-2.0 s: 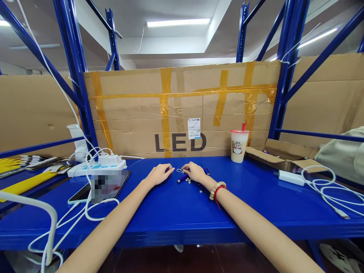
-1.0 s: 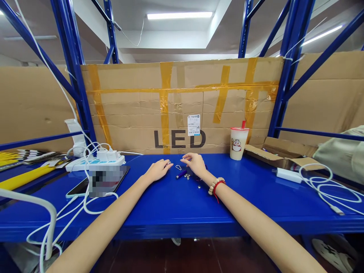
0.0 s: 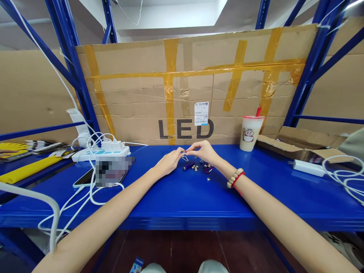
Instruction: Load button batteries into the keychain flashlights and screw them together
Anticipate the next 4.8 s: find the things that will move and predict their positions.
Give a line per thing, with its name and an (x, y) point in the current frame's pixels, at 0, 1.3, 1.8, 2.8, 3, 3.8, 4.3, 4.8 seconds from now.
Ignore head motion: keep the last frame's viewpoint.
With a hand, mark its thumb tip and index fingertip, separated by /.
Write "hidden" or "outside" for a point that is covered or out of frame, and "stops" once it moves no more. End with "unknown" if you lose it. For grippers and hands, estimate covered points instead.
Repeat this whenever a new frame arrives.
purple flashlight body: (184, 152) (185, 155) (183, 149) (174, 149) stops
left hand: (183, 154)/(185, 155) (184, 156)/(187, 158) (184, 152)/(187, 150) (177, 147)/(177, 154) (178, 148)/(177, 155) stops
right hand: (184, 154)/(186, 153) (184, 154)/(189, 158) (185, 147)/(187, 153) (186, 162)/(187, 162) (188, 162)/(190, 162) (185, 152)/(182, 153) (182, 157)/(180, 156) (182, 157)/(181, 158)

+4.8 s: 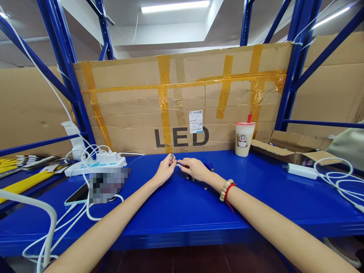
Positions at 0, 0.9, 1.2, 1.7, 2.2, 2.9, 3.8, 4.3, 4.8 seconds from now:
purple flashlight body: (171, 159) (176, 159) (177, 160) (175, 163) (174, 165) (173, 167) (171, 167) (173, 166) (175, 166)
flashlight cap with keychain clasp: (179, 165) (179, 154) (179, 156) (182, 159) (197, 155) (206, 158) (204, 158) (209, 160) (217, 163)
left hand: (177, 159)/(173, 163) (179, 160)/(179, 164) (180, 161)/(180, 164) (179, 163)/(181, 163) (181, 167)/(179, 164) (176, 168)/(176, 167) (174, 169)/(174, 169) (177, 169)/(178, 166) (180, 168)/(179, 169)
right hand: (179, 166)/(178, 168) (182, 155)/(178, 154) (181, 156)/(177, 156) (178, 160)/(177, 157) (200, 150)/(200, 153) (208, 157)/(211, 157) (202, 159)/(205, 160) (193, 151)/(192, 155) (178, 165)/(180, 162)

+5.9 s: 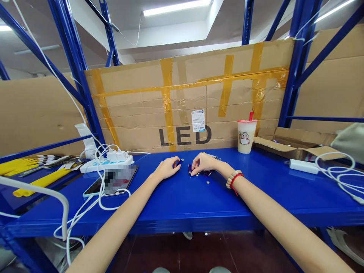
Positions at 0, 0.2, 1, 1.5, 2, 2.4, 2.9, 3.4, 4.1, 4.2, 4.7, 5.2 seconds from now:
right hand: (191, 175)/(193, 171) (192, 173)/(195, 170) (193, 166)/(198, 164) (194, 165)/(197, 164) (193, 164)/(196, 165) (194, 164)/(196, 164) (192, 163)/(195, 162) (183, 157)/(183, 157) (183, 160)/(184, 159) (186, 156)/(187, 156) (195, 164)/(199, 164) (194, 164)/(199, 163)

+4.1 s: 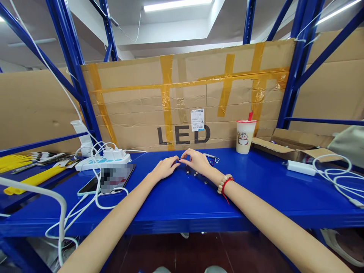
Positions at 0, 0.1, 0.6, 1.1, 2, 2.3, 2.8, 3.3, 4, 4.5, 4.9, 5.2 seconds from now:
right hand: (181, 159)/(183, 158) (184, 155)/(185, 156) (193, 164)/(197, 163) (192, 164)/(198, 163) (190, 163)/(192, 162) (190, 162)/(191, 162) (189, 164)/(190, 163) (190, 163)/(192, 163) (185, 154)/(185, 154) (180, 158)/(181, 158) (182, 155)/(184, 158) (191, 160)/(196, 163)

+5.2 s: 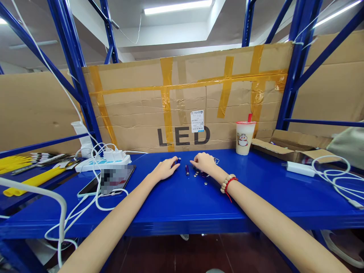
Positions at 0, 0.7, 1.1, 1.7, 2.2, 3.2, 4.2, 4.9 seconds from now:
right hand: (191, 160)/(196, 164) (188, 161)/(193, 167) (189, 163)/(191, 163) (188, 166)/(190, 165) (190, 165)/(192, 165) (190, 166)/(194, 166) (183, 155)/(184, 157) (192, 163)/(194, 162)

